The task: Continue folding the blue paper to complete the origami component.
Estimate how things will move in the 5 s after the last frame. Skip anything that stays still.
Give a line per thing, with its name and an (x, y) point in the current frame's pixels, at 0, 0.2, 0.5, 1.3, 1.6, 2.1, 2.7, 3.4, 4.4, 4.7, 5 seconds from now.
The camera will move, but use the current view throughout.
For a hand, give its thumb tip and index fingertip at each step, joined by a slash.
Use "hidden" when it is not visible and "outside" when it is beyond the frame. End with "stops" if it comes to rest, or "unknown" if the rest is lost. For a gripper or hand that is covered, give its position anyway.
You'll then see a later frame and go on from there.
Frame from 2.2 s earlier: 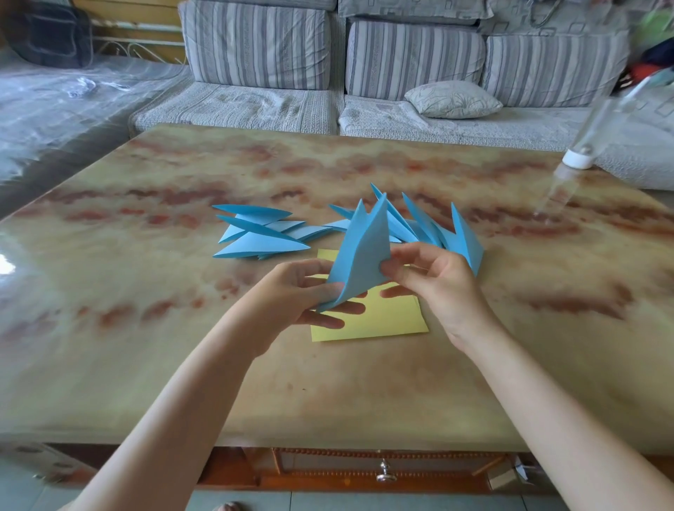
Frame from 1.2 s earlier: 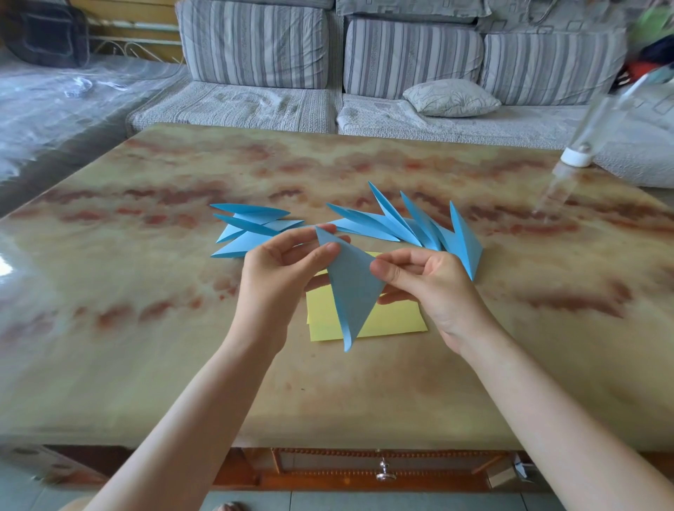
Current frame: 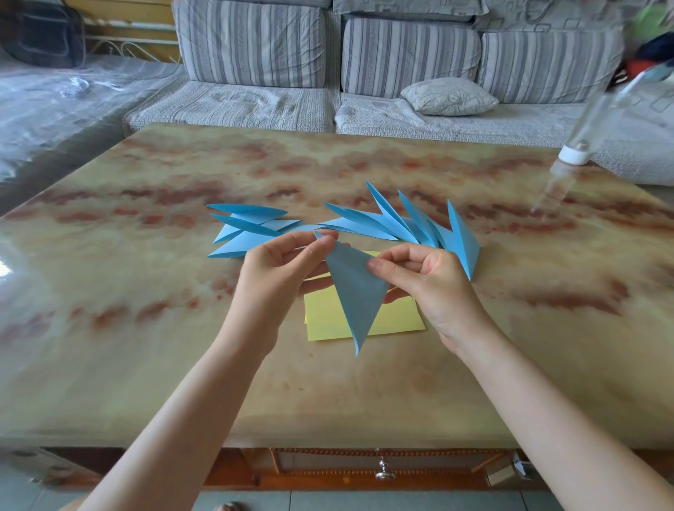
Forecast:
blue folded paper triangle: (354, 284) (355, 288) (356, 269) (369, 290) (368, 292) (362, 303) (359, 318) (358, 301) (356, 292) (351, 301) (347, 301)
left hand: (330, 236)/(338, 235) (325, 236)/(333, 240) (311, 229)/(319, 232) (365, 270)/(365, 257) (368, 270)/(368, 269) (365, 271)/(369, 272) (368, 284)/(374, 286) (359, 265)/(365, 268) (351, 252)/(354, 259) (358, 254)/(360, 260) (350, 249)/(346, 260)
right hand: (369, 262)/(370, 265) (366, 265)/(369, 267) (370, 261)/(365, 257) (362, 279)/(359, 270) (359, 278)/(357, 273) (375, 266)/(377, 256) (368, 295)/(377, 282) (373, 268)/(372, 261) (370, 265)/(370, 265) (362, 274)/(364, 274) (357, 273)/(356, 272)

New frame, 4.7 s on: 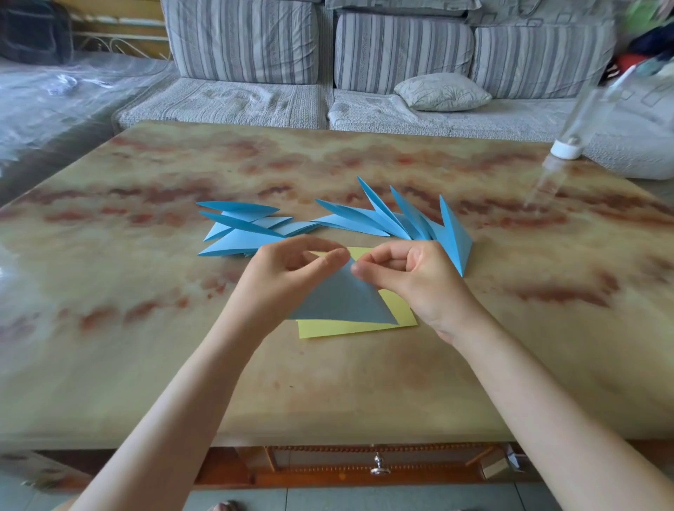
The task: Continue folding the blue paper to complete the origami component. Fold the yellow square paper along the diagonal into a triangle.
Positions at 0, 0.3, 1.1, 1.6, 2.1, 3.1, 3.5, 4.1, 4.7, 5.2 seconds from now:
blue folded paper triangle: (341, 297) (337, 297) (332, 289) (328, 288) (326, 287) (322, 288) (309, 288) (334, 260) (292, 231) (299, 240)
yellow paper sheet: (358, 327) (358, 327) (358, 327) (358, 327) (358, 327) (358, 327) (358, 327) (358, 327) (346, 288) (344, 275)
left hand: (347, 250)/(349, 256) (339, 246)/(335, 256) (331, 237)/(327, 249) (326, 236)/(323, 250) (322, 237)/(321, 250) (313, 234)/(313, 247) (305, 235)/(302, 249) (295, 267)/(302, 257) (270, 241)/(258, 230) (271, 244)/(266, 258)
right hand: (352, 270)/(354, 270) (347, 270)/(346, 268) (352, 273)/(369, 303) (358, 290)/(370, 297) (353, 285)/(395, 313) (366, 286)/(366, 293) (382, 258)/(380, 271) (375, 257)/(374, 260) (337, 335)/(338, 284) (359, 298)/(356, 299)

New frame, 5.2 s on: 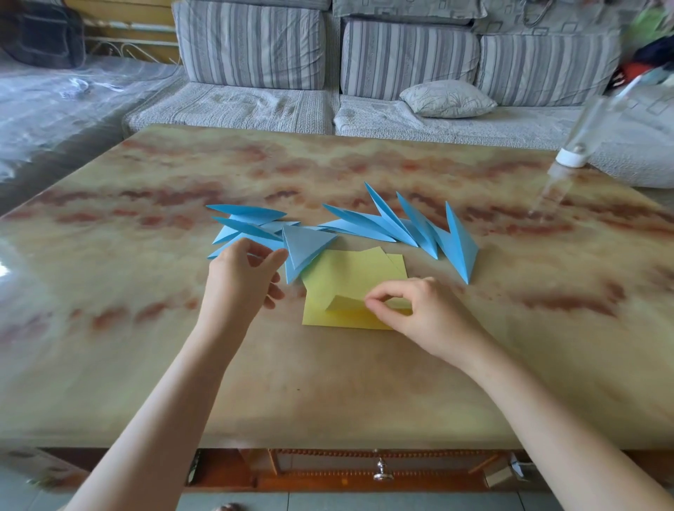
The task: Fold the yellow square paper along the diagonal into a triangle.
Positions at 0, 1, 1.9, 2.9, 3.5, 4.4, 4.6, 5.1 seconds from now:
yellow paper sheet: (353, 280) (358, 281) (363, 282) (350, 310) (353, 313) (350, 316) (346, 303) (351, 277)
left hand: (280, 248)/(275, 262) (317, 295)/(330, 276) (327, 293)/(350, 277) (349, 280)/(355, 268) (353, 266)/(358, 268) (351, 267)/(357, 273) (340, 259)/(347, 258) (322, 246)/(334, 244)
right hand: (366, 303)/(363, 304) (395, 269)/(386, 269) (389, 272)/(391, 272) (372, 278)/(380, 275) (370, 278)/(383, 280) (369, 279)/(383, 285) (371, 268)/(385, 260) (350, 274)/(347, 271)

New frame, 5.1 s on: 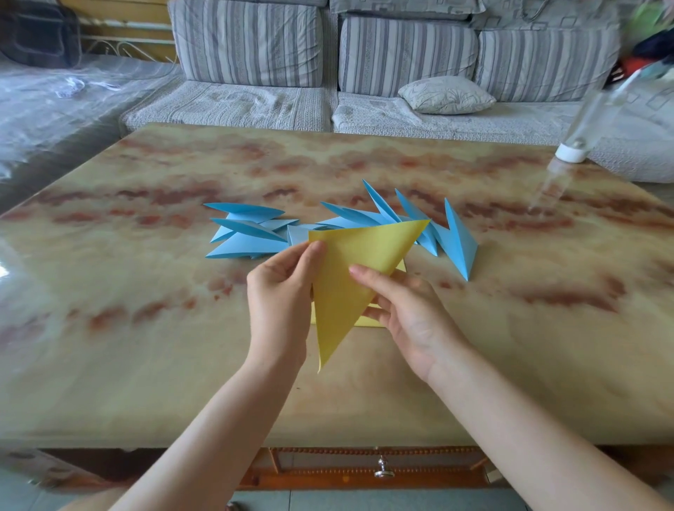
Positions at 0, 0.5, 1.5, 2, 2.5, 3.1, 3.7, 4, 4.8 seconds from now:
yellow paper sheet: (349, 274) (340, 274) (334, 262) (352, 254) (346, 326) (341, 323) (331, 312) (328, 312) (346, 323)
left hand: (320, 244)/(332, 241) (310, 249)/(319, 245) (296, 252)/(302, 244) (314, 258)/(320, 255) (354, 281)/(348, 280) (346, 285)/(349, 287) (328, 273)/(330, 277) (323, 274)/(325, 277) (347, 282)/(348, 286)
right hand: (348, 272)/(345, 269) (357, 274)/(349, 279) (358, 266)/(355, 272) (380, 255)/(380, 254) (347, 297)/(350, 295) (355, 294)/(359, 294) (389, 290)/(392, 290) (396, 287)/(399, 291) (349, 283)/(350, 277)

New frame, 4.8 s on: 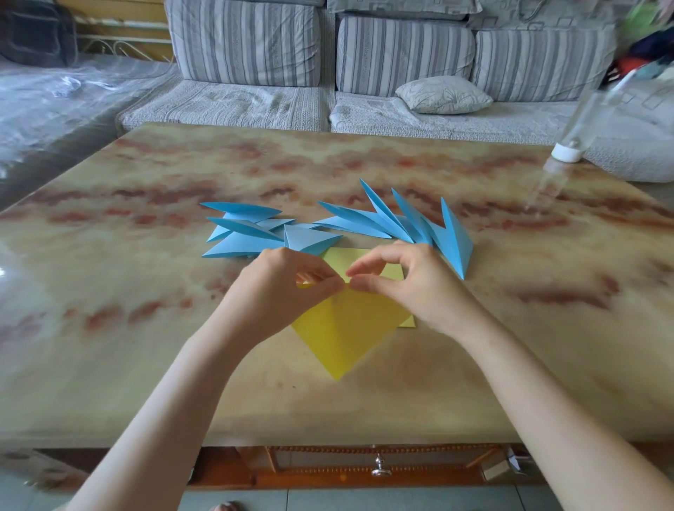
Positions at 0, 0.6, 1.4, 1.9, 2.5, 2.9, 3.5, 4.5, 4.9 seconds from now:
yellow paper sheet: (342, 321) (357, 326) (379, 281) (339, 288) (348, 251) (341, 273) (346, 281) (352, 270) (368, 276)
left hand: (343, 281)/(344, 285) (331, 290)/(330, 292) (287, 237)/(297, 241) (319, 265)/(325, 249) (330, 276)/(344, 267) (317, 224)/(341, 231) (332, 237)/(328, 214) (317, 234)/(325, 237) (325, 235)/(325, 227)
right hand: (345, 282)/(346, 275) (354, 292)/(361, 292) (394, 260)/(396, 260) (386, 278)/(367, 251) (379, 266)/(374, 259) (371, 275)/(370, 264) (367, 270)/(367, 257) (367, 255)/(364, 253) (374, 255)/(375, 254)

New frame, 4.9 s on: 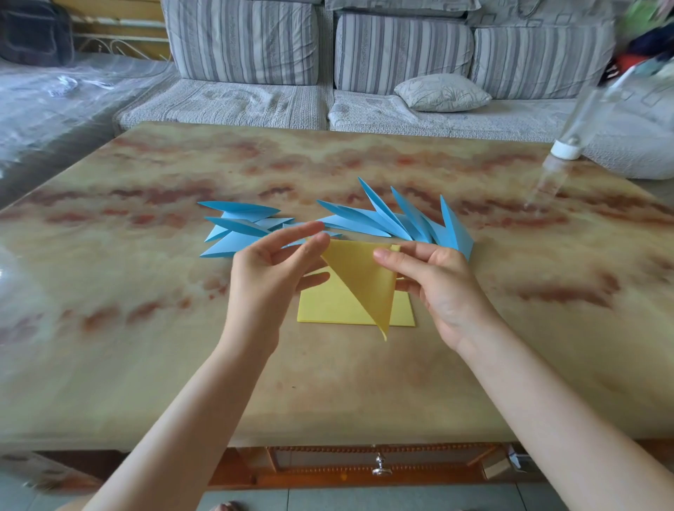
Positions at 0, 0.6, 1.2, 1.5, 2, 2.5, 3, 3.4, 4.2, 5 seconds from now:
yellow paper sheet: (368, 275) (365, 269) (365, 296) (356, 297) (348, 303) (346, 309) (343, 311) (342, 313) (346, 299) (349, 287)
left hand: (323, 234)/(323, 226) (315, 235)/(319, 233) (355, 266)/(355, 262) (347, 270)/(349, 268) (344, 274)/(348, 273) (348, 280)/(350, 280) (345, 283)/(348, 281) (345, 282)/(349, 279) (342, 271)/(345, 271) (340, 261)/(344, 259)
right hand: (373, 254)/(374, 253) (388, 240)/(382, 243) (363, 255)/(361, 258) (360, 253)/(358, 251) (360, 268)/(367, 262) (358, 278)/(363, 272) (363, 283)/(366, 276) (361, 283)/(367, 280) (367, 266)/(366, 267) (366, 257)/(364, 257)

